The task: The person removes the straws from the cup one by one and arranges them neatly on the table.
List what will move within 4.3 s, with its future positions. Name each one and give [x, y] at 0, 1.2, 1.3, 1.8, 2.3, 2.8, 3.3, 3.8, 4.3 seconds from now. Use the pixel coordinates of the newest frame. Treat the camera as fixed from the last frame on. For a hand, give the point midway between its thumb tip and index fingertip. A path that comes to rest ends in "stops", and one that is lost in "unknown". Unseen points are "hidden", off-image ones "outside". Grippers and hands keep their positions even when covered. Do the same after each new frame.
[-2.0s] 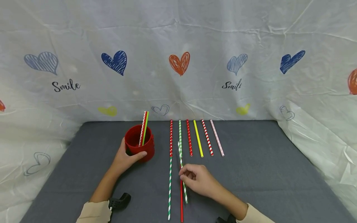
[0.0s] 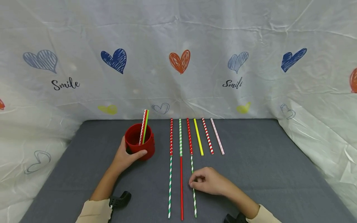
lime green straw: [146, 127] [146, 127] [146, 127] [146, 127] [146, 127] [144, 127] [143, 129] [137, 132] [136, 134]
right hand: [189, 187] [181, 168] [179, 163] [159, 145] [148, 129] [142, 125] [140, 129] [135, 134] [135, 138]

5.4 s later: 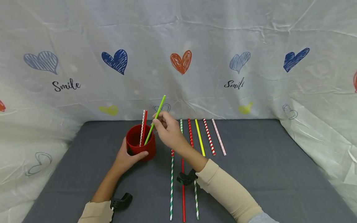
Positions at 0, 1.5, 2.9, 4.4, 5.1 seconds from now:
lime green straw: [155, 120] [174, 134] [199, 165] [209, 189] [211, 188]
right hand: [151, 120] [173, 123] [192, 152] [203, 183] [205, 183]

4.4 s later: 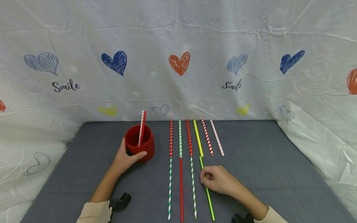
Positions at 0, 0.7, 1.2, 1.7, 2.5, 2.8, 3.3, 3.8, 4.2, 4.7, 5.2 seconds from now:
white straw with small red pattern: [141, 128] [141, 128] [141, 128] [141, 128] [141, 128] [141, 128] [141, 128] [141, 128] [141, 128] [140, 128] [132, 129]
right hand: [201, 183] [203, 182] [202, 182] [201, 181] [190, 173] [180, 162] [160, 144] [143, 132] [138, 128] [138, 126] [132, 129]

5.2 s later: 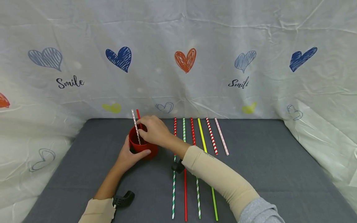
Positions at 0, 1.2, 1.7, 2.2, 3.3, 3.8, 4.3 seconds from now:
white straw with small red pattern: [136, 127] [124, 140] [136, 131] [144, 126] [153, 123] [160, 122] [161, 127]
solid red straw: [141, 125] [132, 130] stops
right hand: [136, 127] [123, 142] [134, 132] [141, 125] [149, 122] [159, 119] [159, 121]

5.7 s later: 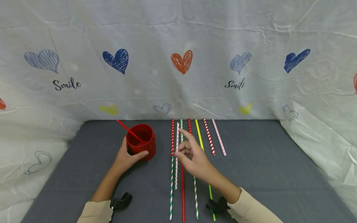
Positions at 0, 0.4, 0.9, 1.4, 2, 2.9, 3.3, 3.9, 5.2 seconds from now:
white straw with small red pattern: [177, 155] [187, 162] [202, 169] [215, 176] [224, 186] [224, 186] [223, 186] [228, 204] [228, 204]
right hand: [175, 142] [185, 147] [198, 155] [209, 162] [215, 176] [216, 178] [216, 175] [202, 161] [139, 134]

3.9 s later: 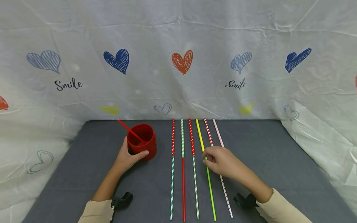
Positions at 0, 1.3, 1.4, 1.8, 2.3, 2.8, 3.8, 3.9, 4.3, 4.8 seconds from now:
solid red straw: [131, 131] [131, 131] [131, 131] [130, 134] [129, 138] [130, 135] [134, 123] [135, 122] [141, 118] [147, 113]
right hand: [202, 161] [140, 134] [138, 137] [137, 142] [135, 143] [135, 140] [134, 130] [134, 128] [138, 122] [143, 116]

